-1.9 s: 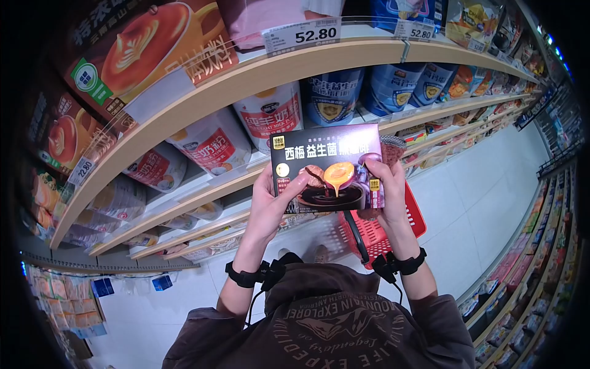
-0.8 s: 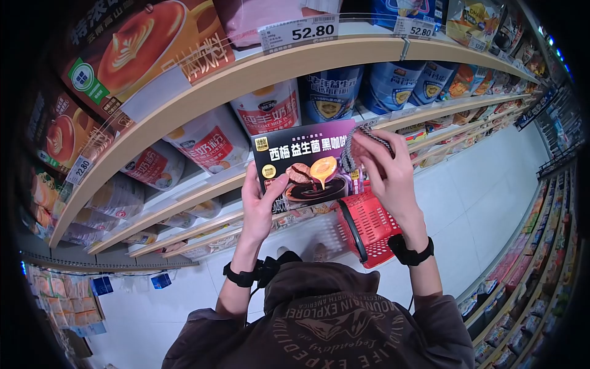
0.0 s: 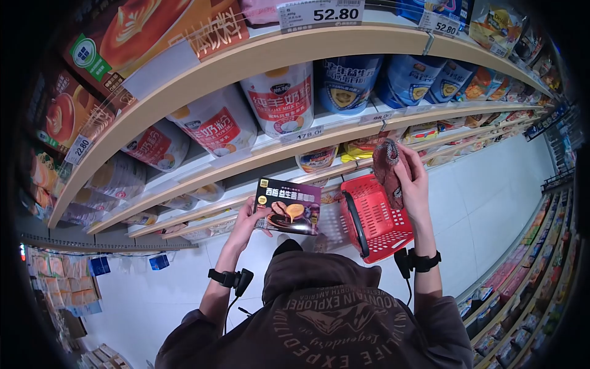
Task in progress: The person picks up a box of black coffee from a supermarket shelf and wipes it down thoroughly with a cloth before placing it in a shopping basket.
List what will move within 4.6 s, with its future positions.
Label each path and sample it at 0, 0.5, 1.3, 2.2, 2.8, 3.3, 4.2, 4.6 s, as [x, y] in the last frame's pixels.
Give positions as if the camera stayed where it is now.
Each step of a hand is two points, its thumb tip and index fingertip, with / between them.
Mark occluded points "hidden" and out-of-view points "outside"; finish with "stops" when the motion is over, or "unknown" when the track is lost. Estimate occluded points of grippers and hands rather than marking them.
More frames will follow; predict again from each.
black and purple coffee box: [288, 207] [259, 182] [272, 167] [272, 175] stops
reddish-brown cloth: [388, 173] [386, 176] [389, 173] [373, 169] [326, 180] [286, 187] [245, 196] [241, 197]
left hand: [270, 211]/[270, 200] [251, 187]/[257, 184] [274, 165]/[279, 161] [311, 176]/[318, 168] [333, 186]/[328, 166] [291, 186]/[291, 174] [252, 205]/[252, 187] [245, 209]/[245, 186]
right hand: [396, 162]/[394, 146] [394, 166]/[394, 152] [393, 162]/[395, 150] [374, 166]/[375, 152] [343, 182]/[342, 165] [400, 61]/[388, 25] unknown

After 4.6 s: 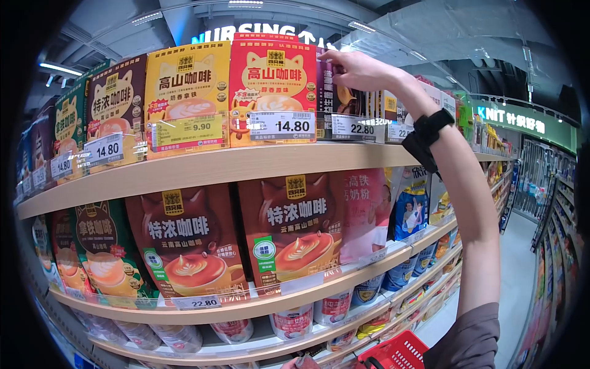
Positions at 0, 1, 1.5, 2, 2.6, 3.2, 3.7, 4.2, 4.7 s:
black and purple coffee box: [341, 97] [343, 100] [346, 100] [347, 96] [411, 98] [394, 288] [373, 339] [375, 334] [391, 330]
reddish-brown cloth: [305, 363] [313, 367] outside outside [314, 367] [329, 363] [341, 340] [377, 354] hidden
left hand: outside/[307, 355] outside/[314, 355] outside/[313, 355] outside/[317, 359] outside/[321, 356] [330, 360]/[328, 351] [347, 336]/[349, 328] [367, 337]/[357, 327] [386, 333]/[367, 318]
right hand: [337, 77]/[324, 59] [337, 90]/[326, 59] [339, 87]/[334, 59] [347, 89]/[346, 62] [442, 104]/[455, 66] [410, 282]/[421, 264] [389, 325]/[392, 321] [392, 345]/[388, 334] [381, 353]/[376, 340]

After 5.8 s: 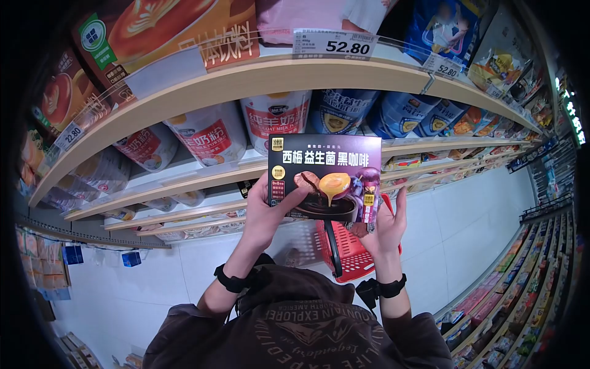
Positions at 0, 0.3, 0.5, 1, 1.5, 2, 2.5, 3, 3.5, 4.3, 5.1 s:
black and purple coffee box: [324, 178] [322, 175] [323, 180] [323, 183] [324, 178] [322, 179] [329, 192] [318, 177] [317, 184] [323, 189] [314, 184]
reddish-brown cloth: [360, 227] [347, 228] [352, 229] [380, 190] [388, 187] [388, 200] [373, 177] [389, 192] [384, 187] [365, 211] [372, 203]
left hand: [303, 192]/[299, 172] [301, 188]/[296, 169] [299, 190]/[296, 172] [303, 198]/[293, 174] [272, 185]/[289, 169] [260, 178]/[272, 160] [275, 192]/[275, 166] [268, 175]/[271, 161] [254, 164]/[277, 150] [246, 168]/[282, 167] [316, 233]/[269, 159]
right hand: [386, 197]/[361, 178] [359, 200]/[346, 185] [355, 204]/[345, 186] [364, 196]/[370, 169] [375, 193]/[375, 168] [361, 204]/[376, 167] [362, 218]/[384, 183] [376, 194]/[384, 166] [364, 198]/[369, 175] [363, 202]/[371, 180] [355, 202]/[363, 183]

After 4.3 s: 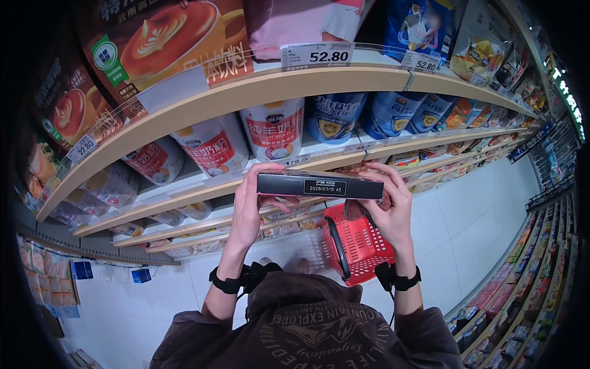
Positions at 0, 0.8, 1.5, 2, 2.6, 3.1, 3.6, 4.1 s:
black and purple coffee box: [320, 186] [312, 182] [334, 199] [326, 195] [317, 199] [311, 191] [319, 202] [320, 208]
reddish-brown cloth: [361, 205] [369, 198] [329, 220] [327, 216] [372, 194] [374, 186] [369, 183] [359, 181]
left hand: [249, 170]/[281, 169] [316, 226]/[268, 159] [307, 215]/[292, 185] [298, 208]/[284, 179] [294, 214]/[300, 188] [279, 198]/[283, 184] [286, 209]/[284, 192] [321, 231]/[316, 184]
right hand: [359, 197]/[365, 175] [353, 199]/[359, 180] [331, 207]/[332, 192] [335, 202]/[336, 184] [358, 201]/[360, 184] [355, 201]/[371, 166] [352, 205]/[356, 181] [341, 192]/[341, 160]

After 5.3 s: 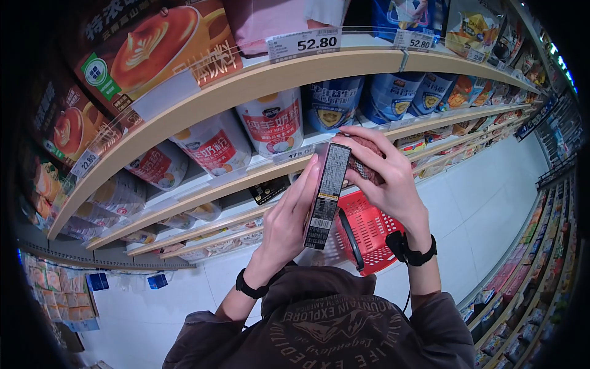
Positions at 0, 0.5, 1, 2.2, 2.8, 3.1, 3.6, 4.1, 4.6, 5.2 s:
black and purple coffee box: [325, 196] [311, 187] [294, 180] [318, 191] [318, 188] [314, 187] [316, 190] [312, 188] [322, 190] [317, 185]
reddish-brown cloth: [364, 161] [357, 164] [368, 166] [365, 194] [365, 192] [371, 157] [325, 164] [328, 166] [318, 174] [332, 167]
left hand: [331, 212]/[312, 164] [324, 210]/[303, 168] [287, 198]/[284, 181] [295, 189]/[294, 154] [301, 196]/[305, 175] [300, 195]/[301, 174] [310, 199]/[304, 171] [301, 193]/[297, 166] [312, 204]/[306, 169] [312, 201]/[305, 168]
right hand: [344, 174]/[338, 142] [338, 176]/[335, 140] [347, 173]/[354, 141] [348, 174]/[343, 161] [351, 168]/[348, 156] [390, 147]/[390, 122] [322, 190]/[321, 155] [338, 192]/[328, 151] [323, 196]/[312, 153] [337, 181]/[329, 147]

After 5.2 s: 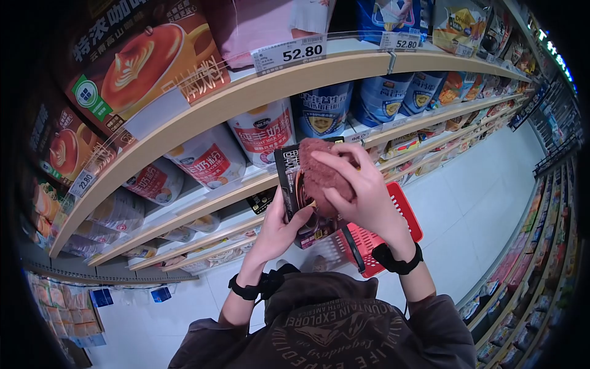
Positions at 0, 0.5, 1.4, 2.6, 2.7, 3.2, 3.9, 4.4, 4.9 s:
black and purple coffee box: [312, 193] [310, 180] [310, 191] [318, 200] [319, 200] [320, 194] [320, 189] [311, 191] [268, 190]
reddish-brown cloth: [324, 175] [320, 177] [324, 164] [318, 189] [319, 191] [334, 168] [318, 175] [299, 181] [262, 203]
left hand: [308, 209]/[299, 177] [312, 211]/[296, 178] [314, 213]/[301, 188] [304, 214]/[302, 186] [304, 215]/[303, 188] [309, 203]/[306, 183] [310, 204]/[304, 176] [296, 202]/[295, 184] [237, 192]/[253, 179]
right hand: [331, 188]/[320, 156] [332, 206]/[303, 187] [337, 191]/[316, 169] [326, 214]/[311, 175] [327, 214]/[313, 179] [334, 198]/[330, 154] [316, 196]/[316, 159] [301, 195]/[295, 168] [268, 220]/[255, 195]

